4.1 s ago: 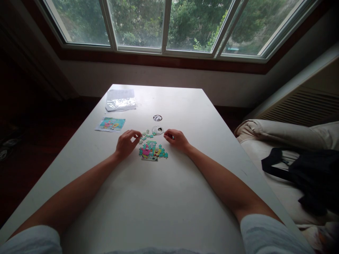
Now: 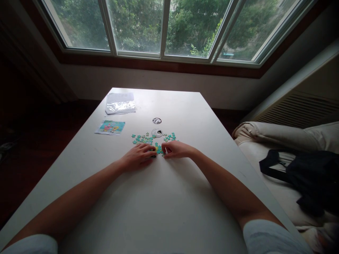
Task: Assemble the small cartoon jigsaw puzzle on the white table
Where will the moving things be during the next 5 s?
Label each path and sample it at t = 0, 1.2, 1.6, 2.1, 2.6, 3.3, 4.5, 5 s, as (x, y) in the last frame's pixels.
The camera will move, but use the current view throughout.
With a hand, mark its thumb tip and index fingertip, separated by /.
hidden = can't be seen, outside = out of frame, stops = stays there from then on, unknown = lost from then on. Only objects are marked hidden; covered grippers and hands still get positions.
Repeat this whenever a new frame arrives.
left hand: (152, 160)/(158, 155) (151, 160)/(158, 155) (152, 160)/(159, 156) (152, 160)/(159, 156) (152, 159)/(159, 154) (141, 148)/(150, 151) (135, 140)/(138, 137) (141, 141)/(144, 137)
right hand: (166, 158)/(165, 154) (163, 154)/(167, 154) (164, 154)/(167, 154) (167, 134)/(166, 133) (166, 136)/(165, 135) (168, 136)/(166, 135) (173, 133)/(170, 132) (173, 132)/(170, 131)

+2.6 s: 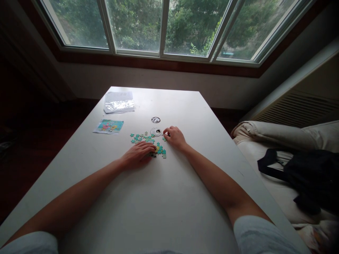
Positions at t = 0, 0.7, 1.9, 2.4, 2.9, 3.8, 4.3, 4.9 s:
small teal jigsaw piece: hidden hidden hidden hidden (140, 135) (141, 134) (142, 135) (146, 144)
left hand: (150, 158)/(157, 153) (139, 147)/(148, 150) (133, 139)/(136, 136) (139, 140)/(143, 136) (138, 137)/(142, 134) (140, 135)/(141, 134) (140, 135)/(142, 135) (147, 145)/(148, 145)
right hand: (165, 135)/(164, 134) (167, 135)/(164, 134) (171, 132)/(168, 131) (171, 131)/(168, 130) (168, 132)/(165, 130) (169, 131)/(166, 130) (166, 133)/(164, 133) (158, 150)/(156, 142)

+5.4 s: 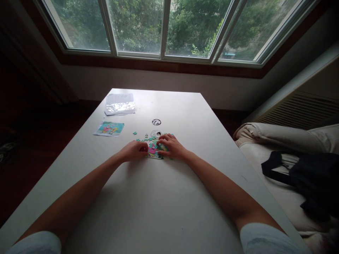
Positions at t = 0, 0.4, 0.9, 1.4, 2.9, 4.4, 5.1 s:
small green jigsaw piece: hidden hidden hidden hidden (142, 138) (170, 154) (168, 156)
left hand: (147, 153)/(145, 154) (148, 153)/(144, 153) (144, 142)/(144, 143) (144, 140)/(146, 136) (142, 139)/(143, 137) (168, 155)/(171, 155) (165, 159)/(171, 157)
right hand: (159, 153)/(157, 145) (159, 153)/(157, 145) (167, 136)/(164, 135) (166, 137)/(164, 138) (165, 138)/(164, 138) (173, 131)/(171, 133) (172, 132)/(170, 133)

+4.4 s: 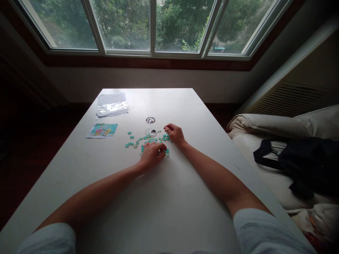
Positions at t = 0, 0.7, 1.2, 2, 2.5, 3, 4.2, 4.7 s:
left hand: (162, 152)/(166, 152) (160, 156)/(166, 154) (161, 153)/(164, 151) (163, 155)/(164, 152) (165, 155)/(167, 153) (165, 154)/(166, 152) (164, 156)/(168, 156) (149, 137)/(151, 138)

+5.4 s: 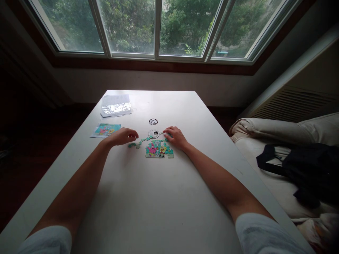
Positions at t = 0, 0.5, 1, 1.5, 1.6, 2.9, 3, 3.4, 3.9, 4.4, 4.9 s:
small teal jigsaw piece: hidden (138, 143) (139, 140) (140, 139) (141, 140) (155, 139) (155, 139) (159, 142) (163, 151) (163, 152) (170, 147)
left hand: (135, 139)/(138, 139) (138, 146)/(139, 144) (139, 142)/(136, 141) (139, 141)/(138, 141) (139, 143)/(139, 142) (154, 141)/(153, 140) (155, 141)/(153, 141) (155, 146)/(155, 146) (158, 154)/(158, 151) (158, 154)/(158, 151) (158, 155)/(160, 155)
right hand: (165, 135)/(163, 133) (165, 135)/(163, 133) (165, 135)/(163, 134) (165, 135)/(163, 134) (166, 135)/(163, 134) (157, 139)/(158, 140) (157, 140)/(158, 141) (159, 142)/(160, 143) (167, 154)/(167, 153) (167, 154)/(167, 153) (171, 149)/(172, 149)

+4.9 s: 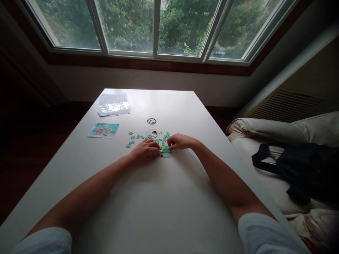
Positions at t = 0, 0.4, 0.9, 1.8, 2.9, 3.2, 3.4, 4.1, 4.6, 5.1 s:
left hand: (158, 155)/(160, 156) (159, 160)/(166, 157) (158, 156)/(164, 156) (155, 146)/(157, 147) (129, 130)/(134, 129) (128, 131)/(134, 131) (130, 132)/(134, 131) (133, 138)/(134, 136) stops
right hand: (170, 149)/(171, 149) (172, 154)/(175, 153) (171, 152)/(174, 152) (166, 139)/(171, 141) (166, 135)/(166, 136) stops

